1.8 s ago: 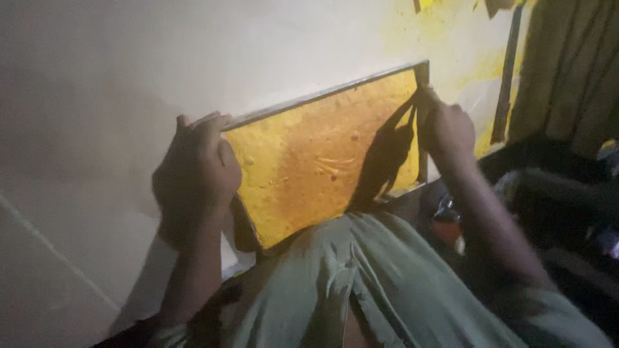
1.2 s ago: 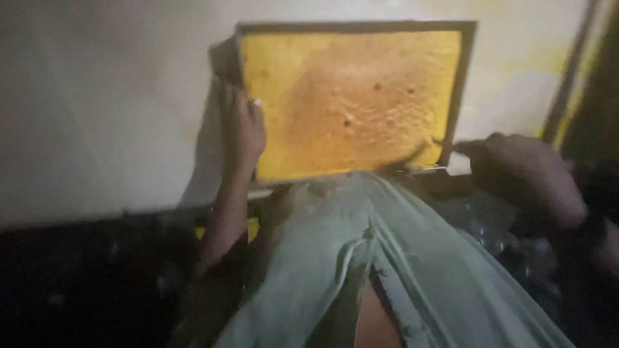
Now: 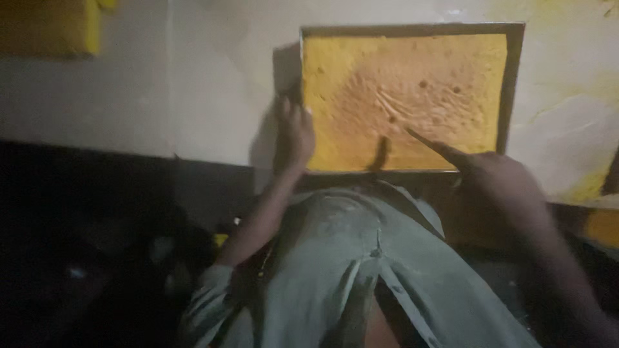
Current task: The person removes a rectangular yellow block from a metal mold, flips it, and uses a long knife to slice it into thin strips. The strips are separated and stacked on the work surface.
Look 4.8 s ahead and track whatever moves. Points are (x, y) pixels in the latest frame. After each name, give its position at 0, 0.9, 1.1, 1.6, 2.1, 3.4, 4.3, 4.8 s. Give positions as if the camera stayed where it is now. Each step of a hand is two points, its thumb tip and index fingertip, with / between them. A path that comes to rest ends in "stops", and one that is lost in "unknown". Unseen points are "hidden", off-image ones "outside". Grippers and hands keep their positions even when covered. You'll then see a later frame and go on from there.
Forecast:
rectangular metal mold: (408, 99) (390, 100) (397, 102) (407, 109) (398, 101) (361, 83) (353, 80) (349, 82)
large yellow cake slab: (404, 102) (349, 66) (367, 81) (456, 113) (455, 116) hidden hidden hidden
short knife: (440, 149) (339, 167) (317, 171) outside hidden hidden hidden hidden
left hand: (307, 105)/(287, 97) (308, 40)/(302, 43) (307, 45)/(302, 41) (322, 42)/(306, 26) (289, 54)/(281, 63) (260, 66)/(250, 66) (262, 73)/(253, 69) (256, 80)/(247, 70)
right hand: (465, 184)/(446, 145) (298, 175)/(292, 156) (329, 189)/(322, 163) outside (499, 86)/(507, 84) (454, 109)/(458, 92) (445, 114)/(446, 106) (436, 125)/(446, 106)

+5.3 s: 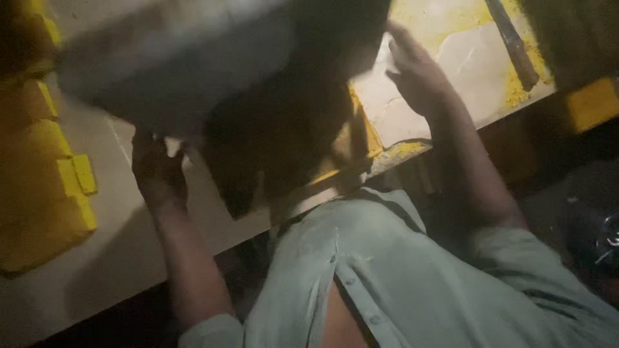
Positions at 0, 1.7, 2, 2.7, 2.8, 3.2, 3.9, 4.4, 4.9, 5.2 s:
wide brown paper liner: (314, 135) (314, 135) (314, 135) (314, 135) (181, 118) (240, 108) (240, 131) (407, 25) hidden hidden
left hand: (178, 143)/(157, 118) (395, 170)/(383, 158) (324, 189)/(312, 175) (210, 185)/(210, 197) (194, 140)/(191, 143) (192, 95)/(194, 93) (277, 162)/(273, 145) (320, 176)/(310, 164) (212, 183)/(204, 182) (223, 183)/(220, 184)
right hand: (392, 56)/(386, 24) outside (369, 121)/(361, 118) (274, 88)/(268, 73) (245, 116)/(236, 96) (261, 117)/(258, 107) (312, 133)/(300, 109) outside unknown

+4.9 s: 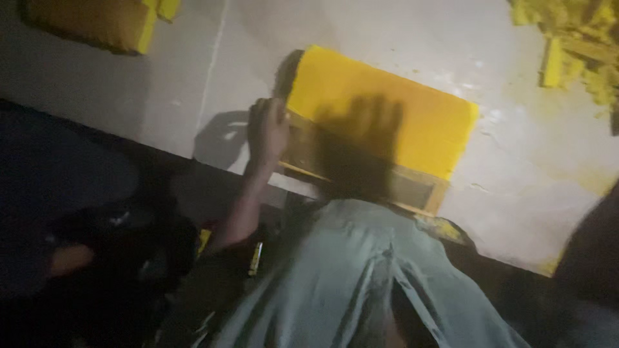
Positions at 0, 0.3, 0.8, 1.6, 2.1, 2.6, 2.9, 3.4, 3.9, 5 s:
large yellow cake slab: (375, 130) (375, 130) (375, 130) (375, 130) (375, 130) (375, 130) (375, 130) (375, 130) (370, 131) (375, 68)
narrow brown paper liner: (360, 169) (356, 171) (342, 177) hidden hidden hidden hidden hidden hidden hidden
left hand: (287, 116)/(282, 110) (290, 121)/(288, 119) (302, 194)/(303, 191) (309, 176)/(309, 168) (265, 150)/(265, 149) (268, 152)/(269, 143) (279, 164)/(256, 146) (349, 195)/(339, 169) (269, 153)/(296, 143) (470, 232)/(488, 206)

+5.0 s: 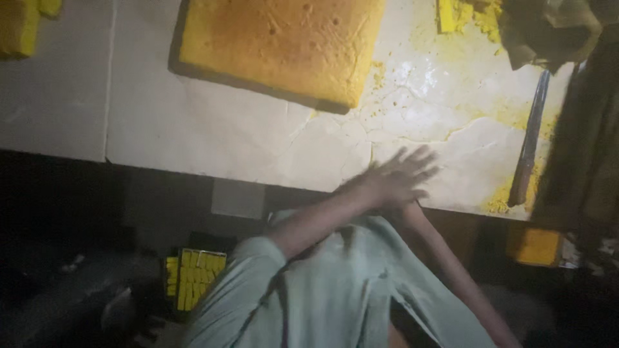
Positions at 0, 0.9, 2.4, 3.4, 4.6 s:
large yellow cake slab: (280, 34) (294, 49) (290, 108) stops
long knife: (530, 138) hidden (300, 76) (294, 69) (266, 77)
left hand: (412, 183)/(422, 153) outside (226, 167)/(208, 112) (261, 150)/(276, 119) (214, 152)/(214, 112)
right hand: (381, 200)/(377, 191) (360, 21)/(367, 14) (295, 112)/(299, 116) (273, 104)/(294, 101) (267, 133)/(275, 122)

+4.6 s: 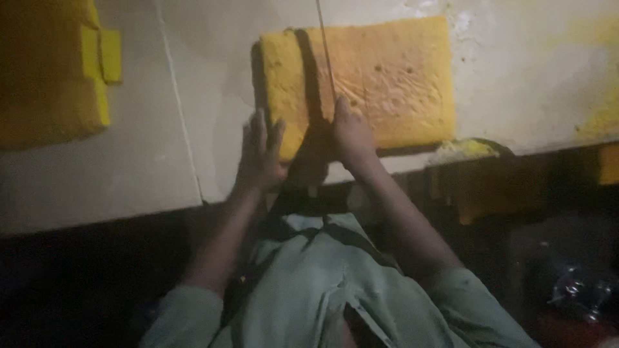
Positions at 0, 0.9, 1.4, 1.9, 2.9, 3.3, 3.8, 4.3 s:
large yellow cake slab: (358, 89) (358, 89) (358, 89) (358, 89) (358, 89) (358, 89) (359, 90) (521, 35)
long knife: (328, 63) (307, 23) (326, 149) (380, 112) (409, 41) (413, 150) (438, 146) (490, 121)
yellow cake strip: hidden hidden (294, 96) (294, 96) (294, 96) (294, 96) (296, 96) (451, 60)
left hand: (293, 156)/(288, 115) (269, 141)/(269, 109) (309, 162)/(293, 119) (304, 159)/(287, 117) (373, 125)/(383, 100) (399, 147)/(400, 97) (296, 112)/(285, 77) (455, 49)/(471, 3)
right hand: (340, 121)/(344, 107) (297, 68)/(311, 62) (326, 174)/(331, 164) (379, 158)/(388, 136) (401, 83)/(411, 73) (416, 178)/(418, 161) (420, 191)/(426, 190) (440, 157)/(453, 154)

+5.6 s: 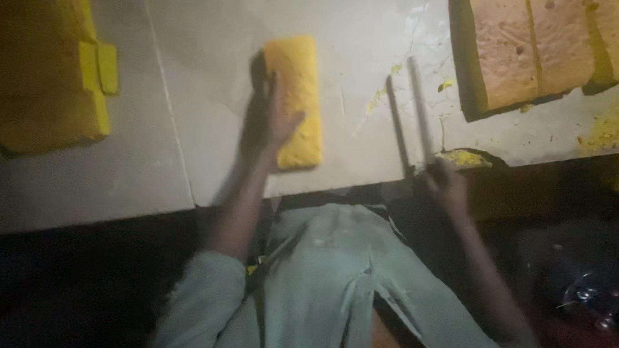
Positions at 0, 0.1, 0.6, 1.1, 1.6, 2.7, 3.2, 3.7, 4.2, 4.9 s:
long knife: (422, 121) (386, 123) (323, 42) (329, 108) (329, 137) (321, 141) (397, 108) (403, 122) (380, 131) (376, 136)
yellow cake strip: (295, 102) (302, 112) (305, 114) (305, 114) (305, 114) outside (252, 18) (329, 156) (321, 159) (321, 159)
thin yellow cake trimming: hidden hidden hidden (330, 84) (330, 84) (350, 120) hidden hidden hidden hidden
left hand: (303, 108)/(272, 59) (310, 120)/(280, 77) (314, 77)/(315, 47) (320, 83)/(312, 48) (318, 146)/(313, 115) (252, 8)/outside (291, 34)/outside (357, 180)/(360, 126) (374, 154)/(369, 123) (379, 159)/(377, 129)
right hand: (422, 173)/(428, 159) (387, 171)/(394, 158) (324, 94)/(333, 87) (329, 170)/(340, 147) (335, 180)/(339, 165) (371, 144)/(369, 133) (425, 145)/(427, 142) (416, 176)/(425, 156) (379, 197)/(390, 177) (382, 200)/(388, 186)

